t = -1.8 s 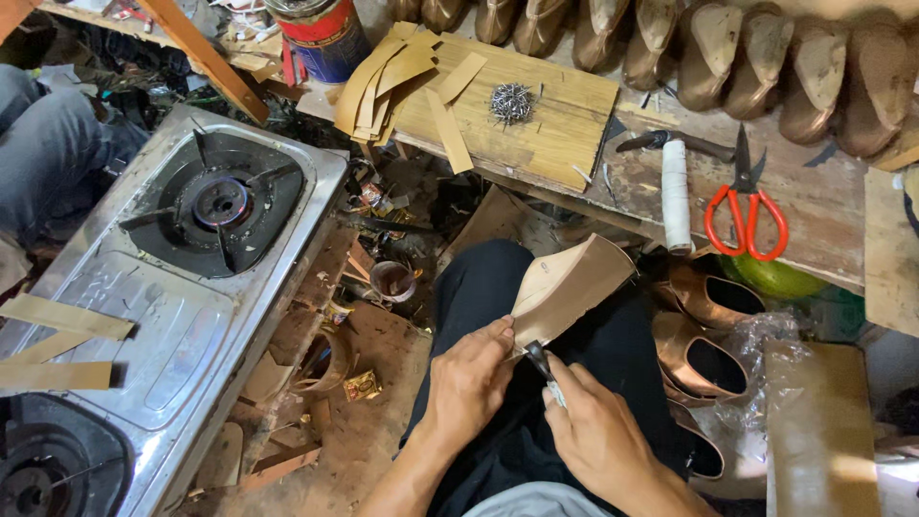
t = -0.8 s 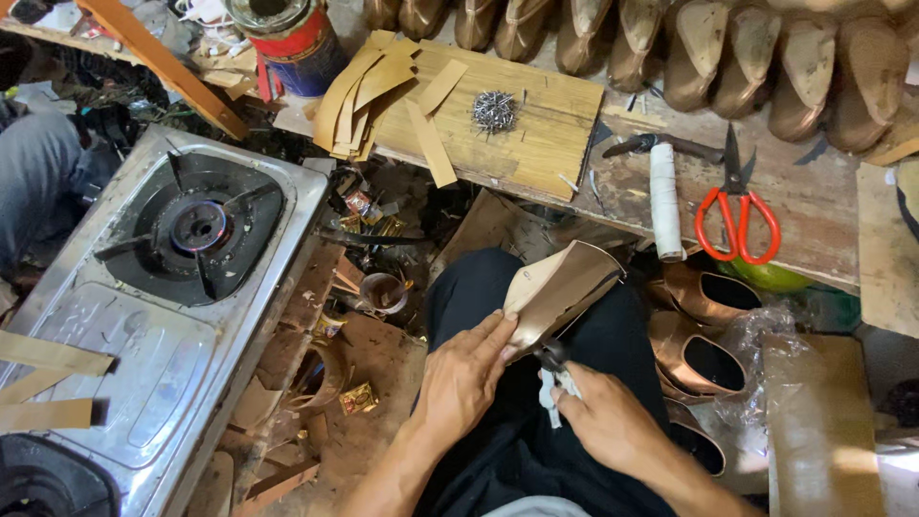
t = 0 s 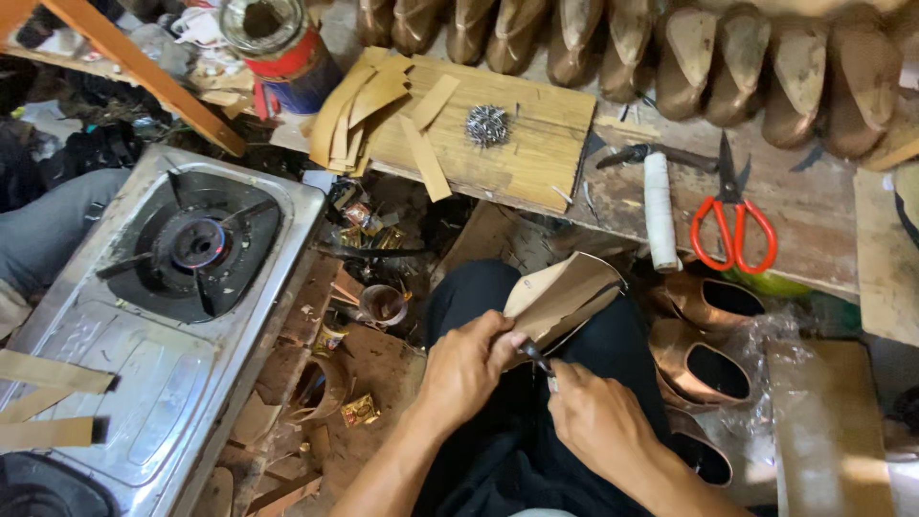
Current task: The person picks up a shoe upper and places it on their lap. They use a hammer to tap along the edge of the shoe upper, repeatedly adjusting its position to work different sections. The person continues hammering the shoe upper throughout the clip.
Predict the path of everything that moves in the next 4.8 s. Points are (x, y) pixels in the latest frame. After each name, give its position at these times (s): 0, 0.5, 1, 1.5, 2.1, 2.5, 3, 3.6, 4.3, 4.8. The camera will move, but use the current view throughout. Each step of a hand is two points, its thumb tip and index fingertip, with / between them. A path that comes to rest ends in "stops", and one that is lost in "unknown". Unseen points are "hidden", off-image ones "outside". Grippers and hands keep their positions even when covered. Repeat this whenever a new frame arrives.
bronze shoe upper on a last: (557, 302) (552, 305) (548, 305) (571, 331) (530, 346) (542, 377) (567, 401) (593, 400) (592, 404) (570, 392)
lasting pliers with white-wrapped handles: (543, 365) (541, 355) (586, 402) (689, 328) (625, 430) (636, 413) (656, 417) (619, 371) (647, 371) (613, 354)
left hand: (516, 339)/(506, 331) (487, 341)/(495, 310) (490, 344)/(495, 305) (478, 372)/(497, 328) (457, 322)/(465, 302) (485, 354)/(524, 302) (578, 366)/(571, 319) (609, 388)/(599, 334) (606, 365)/(596, 313) (576, 330)/(578, 296)
right hand: (557, 390)/(554, 365) (538, 373)/(547, 370) (548, 387)/(555, 372) (701, 309)/(661, 321) (599, 403)/(620, 382) (629, 405)/(603, 401) (656, 431)/(640, 420) (687, 420)/(639, 355) (669, 404)/(644, 346) (622, 385)/(610, 324)

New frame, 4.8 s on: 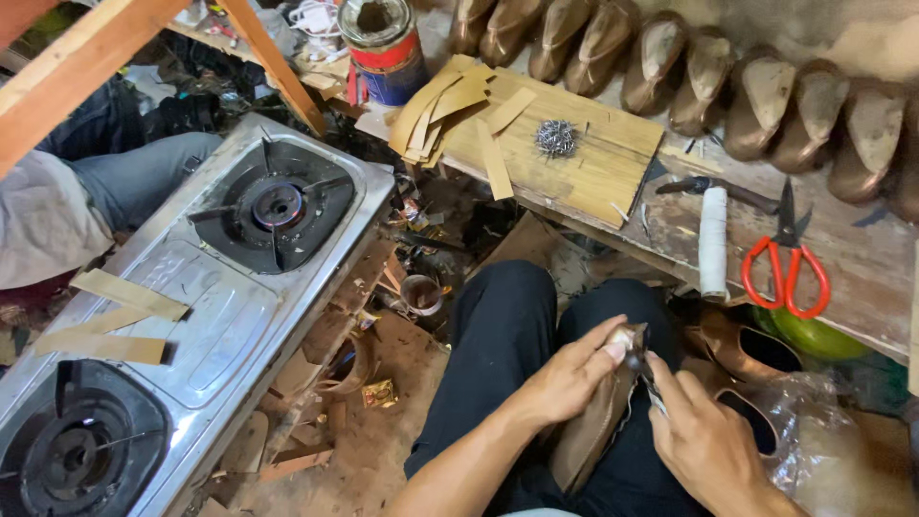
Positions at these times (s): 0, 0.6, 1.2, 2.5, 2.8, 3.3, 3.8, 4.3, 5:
bronze shoe upper on a last: (600, 411) (604, 424) (628, 434) (614, 433) (629, 434) (597, 420) (596, 430) (577, 422) (560, 376)
lasting pliers with white-wrapped handles: (648, 382) (659, 395) (681, 403) (646, 418) (679, 408) (642, 392) (630, 399) (622, 457) hidden
left hand: (616, 351)/(621, 320) (627, 369)/(634, 329) (646, 388)/(642, 343) (623, 376)/(626, 357) (638, 388)/(639, 351) (615, 352)/(622, 340) (613, 348)/(615, 343) (566, 336)/(573, 315) (549, 317)/(554, 291)
right hand: (652, 414)/(649, 352) (676, 425)/(665, 364) (708, 445)/(685, 385) (646, 446)/(658, 384) (689, 443)/(678, 380) (650, 417)/(654, 369) (635, 429)/(634, 373) (622, 476)/(636, 468) (671, 237)/(694, 210)

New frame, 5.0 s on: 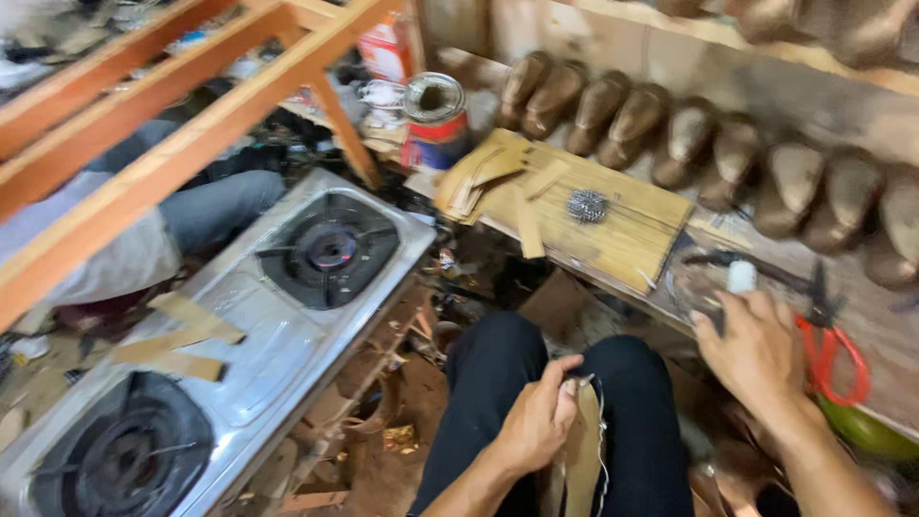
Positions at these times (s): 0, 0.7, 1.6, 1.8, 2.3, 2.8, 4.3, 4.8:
bronze shoe upper on a last: (579, 447) (556, 412) (580, 409) (582, 414) (604, 420) (591, 406) (596, 453) (594, 450)
hammer with white-wrapped handle: (742, 279) (737, 260) (738, 258) (737, 260) (740, 260) (745, 265) (861, 506) (652, 397)
left hand: (571, 384)/(577, 358) (540, 359)/(542, 339) (577, 344)/(577, 337) (578, 347)/(577, 340) (602, 363)/(605, 353) (580, 345)/(596, 346) (571, 349)/(618, 371) (569, 348)/(617, 366)
right hand: (698, 315)/(722, 291) (696, 277)/(713, 270) (691, 272)/(711, 265) (692, 274)/(709, 261) (696, 279)/(714, 271) (703, 282)/(716, 274) (705, 460)/(696, 441) (647, 411)/(649, 405)

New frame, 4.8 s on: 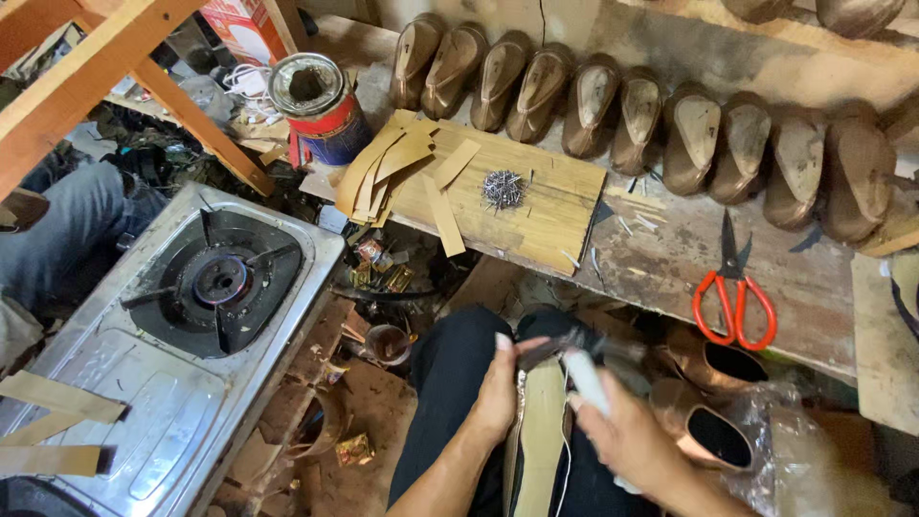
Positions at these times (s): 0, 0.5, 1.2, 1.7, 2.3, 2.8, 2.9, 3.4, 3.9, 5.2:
bronze shoe upper on a last: (540, 431) (543, 433) (543, 434) (564, 473) (563, 472) (540, 426) (543, 421) (542, 404) (533, 461) (578, 469)
lasting pliers with white-wrapped handles: hidden hidden hidden hidden hidden hidden hidden hidden (665, 491) (631, 476)
hammer with white-wrapped handle: (584, 376) (652, 373) (638, 415) (718, 366) (686, 291) (694, 270) stops
left hand: (501, 335)/(551, 341) (503, 334)/(553, 341) (500, 334)/(555, 336) (569, 413)/(577, 400) (571, 426)/(574, 386) (549, 383)/(543, 376) (548, 379)/(541, 375) (547, 374)/(541, 349) (546, 421)/(543, 378) (595, 480)/(581, 422)
right hand: (581, 392)/(584, 381) (618, 387)/(614, 357) (605, 428)/(606, 405) (689, 399)/(688, 357) (681, 329)/(689, 281) (626, 334)/(621, 299) (601, 361)/(596, 323) (605, 403)/(598, 356) (618, 497)/(592, 434) (627, 495)/(618, 458)

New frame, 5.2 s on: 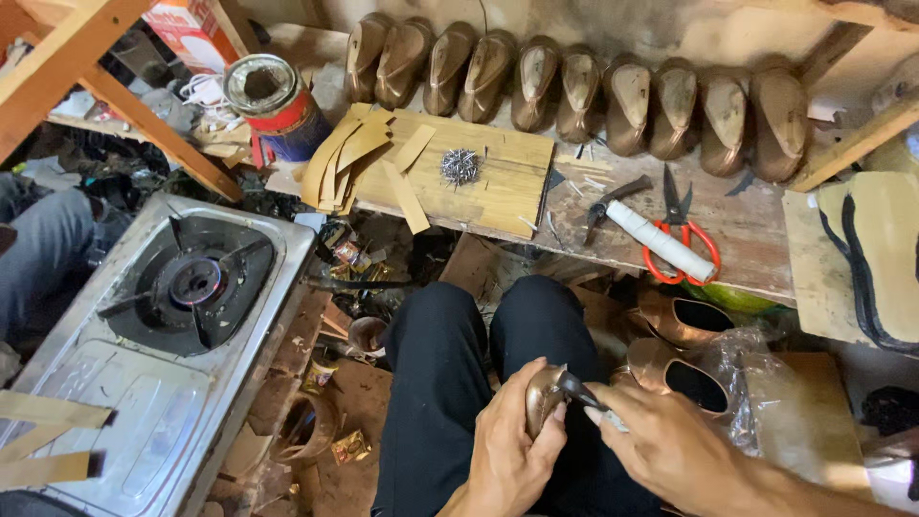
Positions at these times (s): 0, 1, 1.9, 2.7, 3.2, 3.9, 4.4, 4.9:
bronze shoe upper on a last: (543, 402) (497, 360) (507, 378) (506, 375) (520, 384) (504, 388) (511, 388) (497, 384)
lasting pliers with white-wrapped handles: (593, 404) (545, 374) (544, 394) (537, 392) (571, 408) (525, 424) (559, 414) (528, 417)
left hand: (559, 410)/(542, 359) (484, 351)/(495, 327) (493, 377)/(509, 342) (487, 377)/(495, 343) (523, 417)/(513, 361) (484, 392)/(490, 355) (515, 434)/(508, 372) (484, 386)/(486, 348)
right hand: (590, 421)/(580, 390) (548, 407)/(532, 364) (556, 419)/(542, 361) (545, 415)/(529, 354) (607, 448)/(557, 383) (533, 441)/(522, 378) (603, 452)/(554, 403) (536, 432)/(520, 375)

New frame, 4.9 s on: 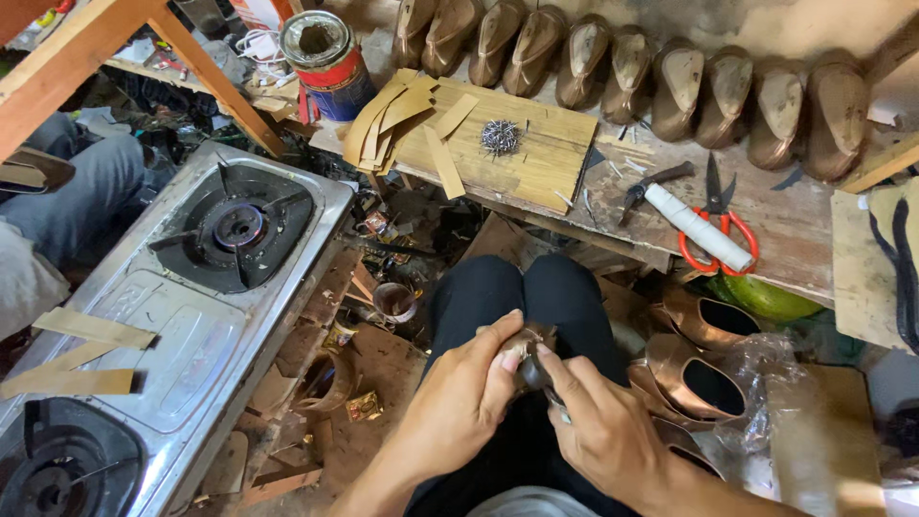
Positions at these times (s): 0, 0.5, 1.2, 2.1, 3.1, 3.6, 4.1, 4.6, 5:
bronze shoe upper on a last: (523, 355) (531, 360) (529, 367) (518, 369) (516, 377) (520, 380) (516, 370) (516, 372) (507, 366)
lasting pliers with white-wrapped handles: (549, 392) (565, 390) (559, 407) (535, 422) (530, 452) (554, 472) (537, 448) (540, 452) (528, 427)
left hand: (510, 355)/(514, 320) (529, 395)/(526, 333) (513, 388)/(512, 344) (501, 389)/(503, 352) (502, 416)/(500, 373) (503, 441)/(506, 391) (495, 419)/(497, 377) (497, 432)/(499, 385) (478, 381)/(482, 363)
right hand: (554, 408)/(545, 350) (604, 432)/(563, 362) (582, 436)/(552, 362) (539, 440)/(534, 379) (530, 464)/(531, 406) (563, 493)/(548, 500) (548, 469)/(527, 428) (540, 474)/(524, 446) (535, 449)/(527, 426)

